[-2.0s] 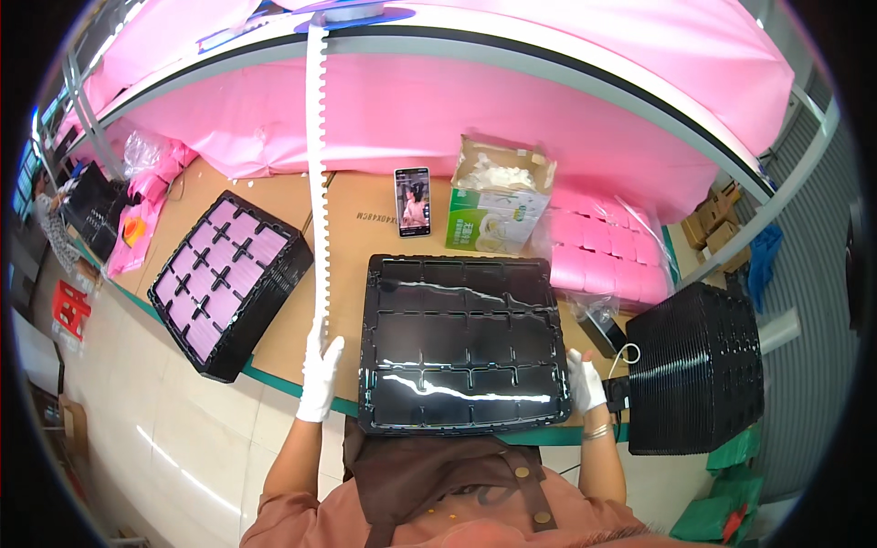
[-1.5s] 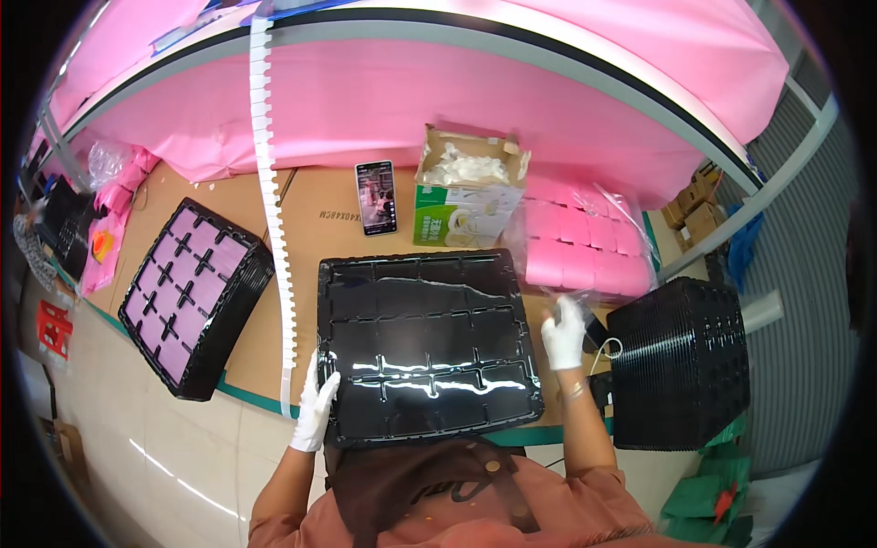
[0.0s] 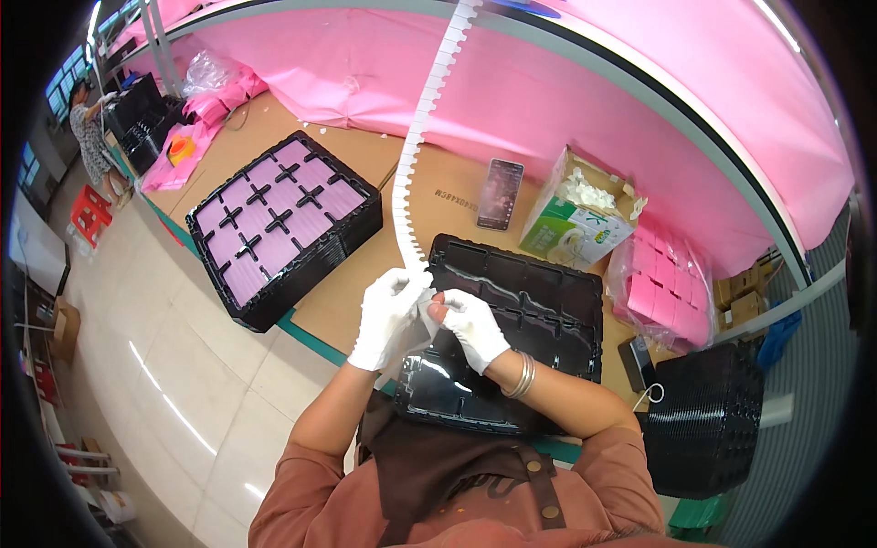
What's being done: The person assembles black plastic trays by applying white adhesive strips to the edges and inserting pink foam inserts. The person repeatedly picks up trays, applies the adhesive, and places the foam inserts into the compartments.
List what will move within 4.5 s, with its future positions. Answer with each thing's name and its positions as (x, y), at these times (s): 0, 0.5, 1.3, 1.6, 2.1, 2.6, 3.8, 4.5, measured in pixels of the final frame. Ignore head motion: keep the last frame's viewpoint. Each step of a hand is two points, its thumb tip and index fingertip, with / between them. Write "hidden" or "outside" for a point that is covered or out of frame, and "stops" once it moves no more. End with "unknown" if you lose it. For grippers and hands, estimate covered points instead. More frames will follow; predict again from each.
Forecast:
long white adhesive strip: (404, 178) (380, 177) (394, 178) (397, 179) (398, 182) (380, 174) (401, 179) (380, 198)
small white adhesive tab: hidden hidden hidden hidden hidden hidden (412, 327) (422, 378)
left hand: (424, 278)/(424, 279) (379, 278)/(382, 284) (388, 290)/(389, 298) (398, 295)/(400, 300) (410, 302)/(410, 309) (384, 292)/(386, 297) (399, 285)/(407, 288) (379, 302)/(385, 306)
right hand: (430, 309)/(428, 306) (448, 275)/(452, 271) (467, 260)/(468, 259) (596, 189)/(594, 183) (418, 319)/(429, 313) (477, 262)/(484, 259) (424, 327)/(430, 322) (439, 381)/(445, 362)

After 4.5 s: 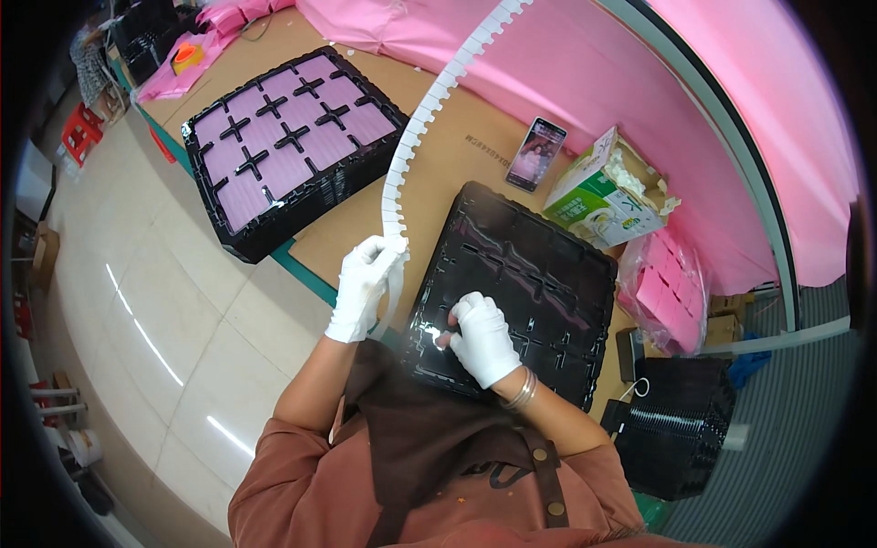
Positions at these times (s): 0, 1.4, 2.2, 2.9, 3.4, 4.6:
long white adhesive strip: (415, 130) (466, 140) (515, 147) (463, 139) stops
left hand: (401, 244)/(405, 250) (443, 265)/(444, 271) (522, 296)/(522, 295) (441, 258)/(441, 260) stops
right hand: (446, 339)/(456, 321) (596, 282)/(600, 275) (513, 314)/(511, 309) (586, 385)/(587, 381) (570, 381)/(581, 374) (572, 386)/(576, 382)

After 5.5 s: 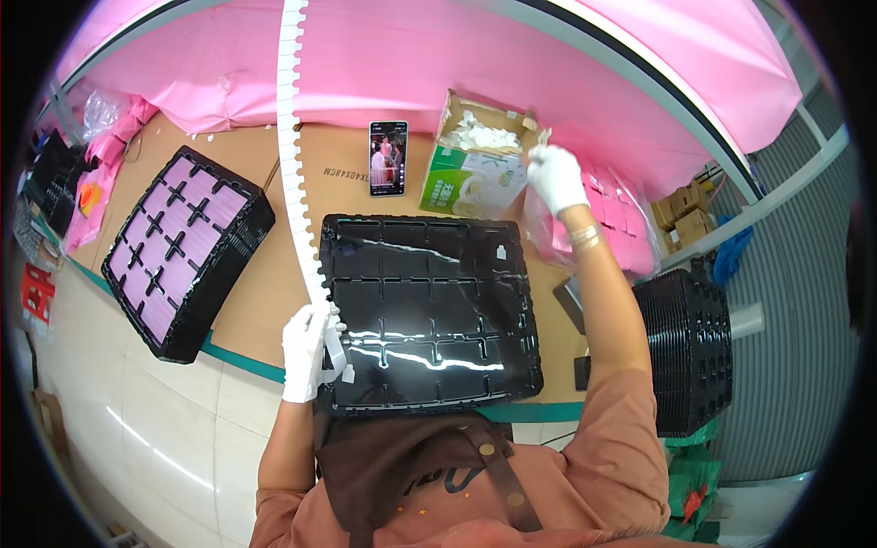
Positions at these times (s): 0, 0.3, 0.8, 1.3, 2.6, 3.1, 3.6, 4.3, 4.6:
long white adhesive strip: (290, 171) (298, 172) (301, 180) (259, 190) (283, 216) (282, 206) (279, 166) stops
small white adhesive tab: (348, 374) (348, 374) (348, 374) (348, 374) (350, 376) (369, 288) hidden hidden hidden
left hand: (324, 306)/(332, 308) (328, 308)/(336, 310) (329, 309)/(338, 309) (280, 305)/(292, 307) (283, 325)/(295, 326) (284, 326)/(294, 327) (256, 330)/(242, 318) (246, 315)/(235, 303) (254, 296)/(245, 282)
right hand: (528, 161)/(526, 160) (514, 249)/(509, 247) (514, 259)/(517, 256) (397, 213)/(391, 209) (366, 370)/(370, 362) (388, 281)/(396, 277) (587, 200)/(588, 201) (565, 237)/(569, 230) (567, 233)/(570, 231)

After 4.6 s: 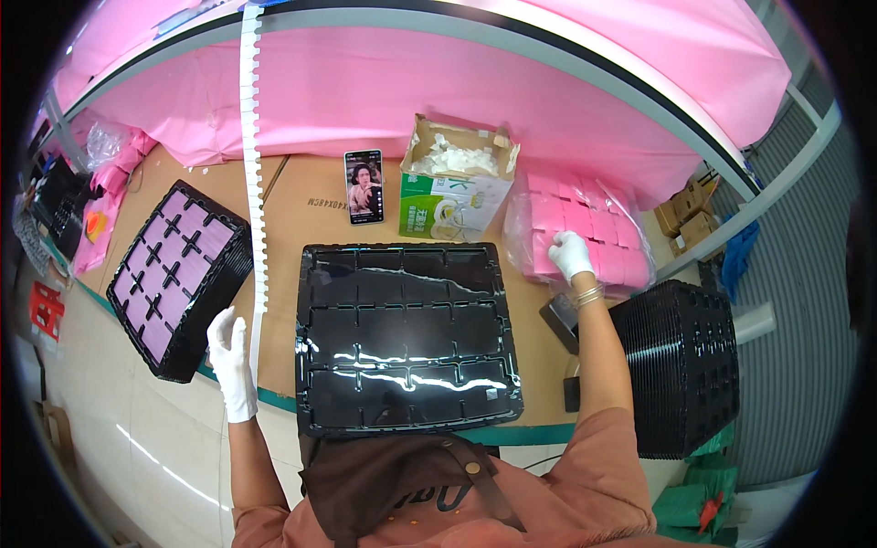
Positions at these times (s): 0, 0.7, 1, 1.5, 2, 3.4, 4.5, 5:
pink foam insert sheet: (586, 229) (586, 234) (587, 229) (588, 230) (587, 230) (402, 328) stops
left hand: (239, 323)/(231, 310) (404, 310)/(402, 294) (406, 307)/(405, 294) (411, 302)/(411, 292) (410, 300)/(409, 291) (307, 340)/(291, 311) (335, 359)/(311, 316) (326, 375)/(300, 328)
right hand: (552, 248)/(555, 246) (547, 255)/(552, 249) (552, 257)/(556, 252) (552, 253)/(560, 247) (549, 255)/(552, 251) (457, 281)/(475, 263) (490, 346)/(493, 329) (488, 359)/(502, 323)

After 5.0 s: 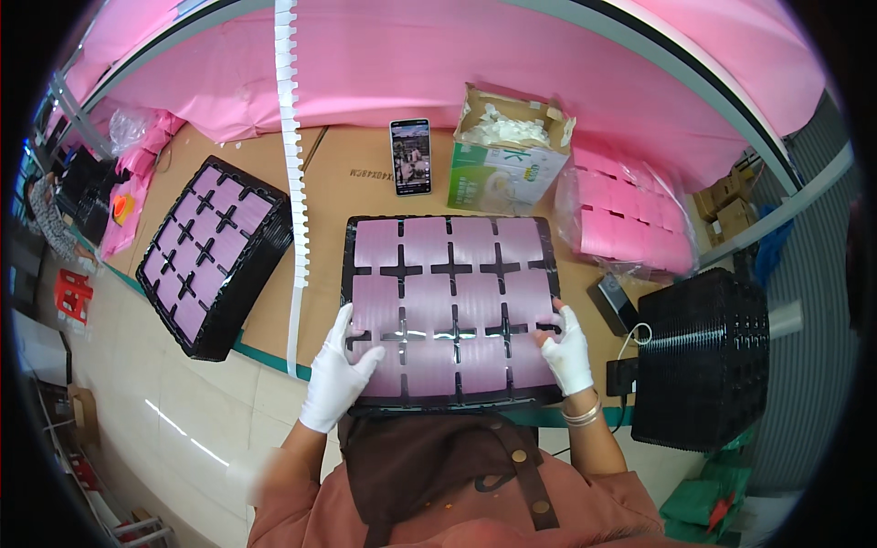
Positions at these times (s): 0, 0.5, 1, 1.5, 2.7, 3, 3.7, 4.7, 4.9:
black plastic tray: (452, 312) (452, 312) (452, 312) (452, 312) (452, 312) (454, 312) (305, 274) (187, 256) (187, 256)
long white adhesive strip: (296, 185) (296, 185) (296, 185) (296, 185) (296, 185) (296, 185) (296, 185) (296, 185) (283, 162)
pink foam insert sheet: (452, 308) (452, 311) (453, 311) (454, 311) (455, 312) (454, 314) (299, 277) (187, 256) (187, 256)
left hand: (371, 352)/(345, 304) (368, 378)/(343, 330) (330, 367)/(307, 335) (404, 242)/(402, 248) (441, 386)/(431, 375) (357, 357)/(351, 341) (234, 396)/(197, 361) (198, 304)/(188, 295) (311, 267)/(307, 264)
right hand: (535, 338)/(551, 302) (544, 365)/(561, 317) (586, 343)/(595, 319) (521, 239)/(514, 236) (468, 364)/(477, 367) (567, 327)/(575, 325) (588, 354)/(561, 316) (469, 340)/(466, 332) (408, 344)/(402, 334)

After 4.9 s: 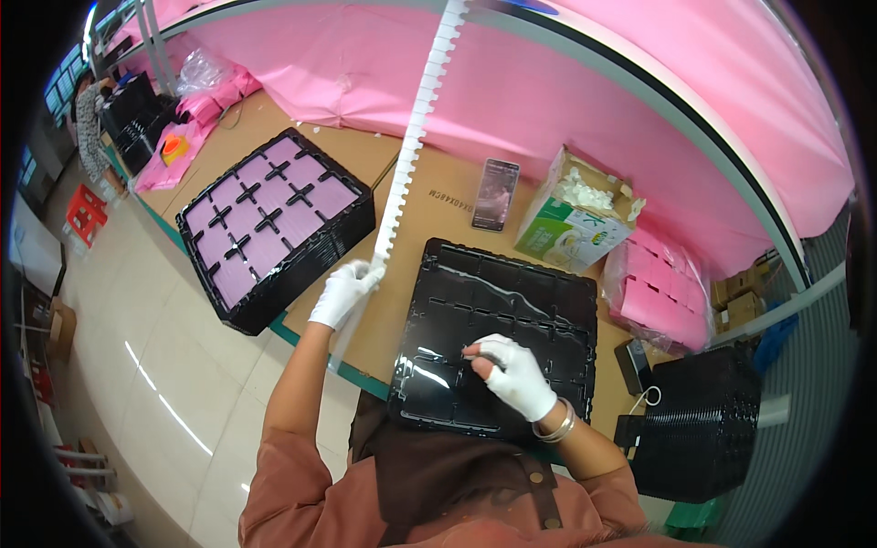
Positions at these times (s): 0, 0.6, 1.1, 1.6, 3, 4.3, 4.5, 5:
long white adhesive strip: (407, 164) (420, 181) (344, 182) (369, 179) (355, 208) (422, 191) (405, 186) (452, 179)
left hand: (379, 270)/(372, 266) (439, 311)/(438, 318) (368, 294)/(372, 292) (371, 305)/(375, 310) (372, 292)/(378, 299) (453, 299)/(457, 300) (418, 288)/(420, 290) (407, 299)/(411, 299)
right hand: (473, 364)/(469, 354) (443, 328)/(441, 326) (467, 278)/(473, 278) (452, 277)/(463, 270) (438, 386)/(437, 381) (462, 337)/(470, 335) (542, 298)/(547, 297) (582, 306)/(582, 303)

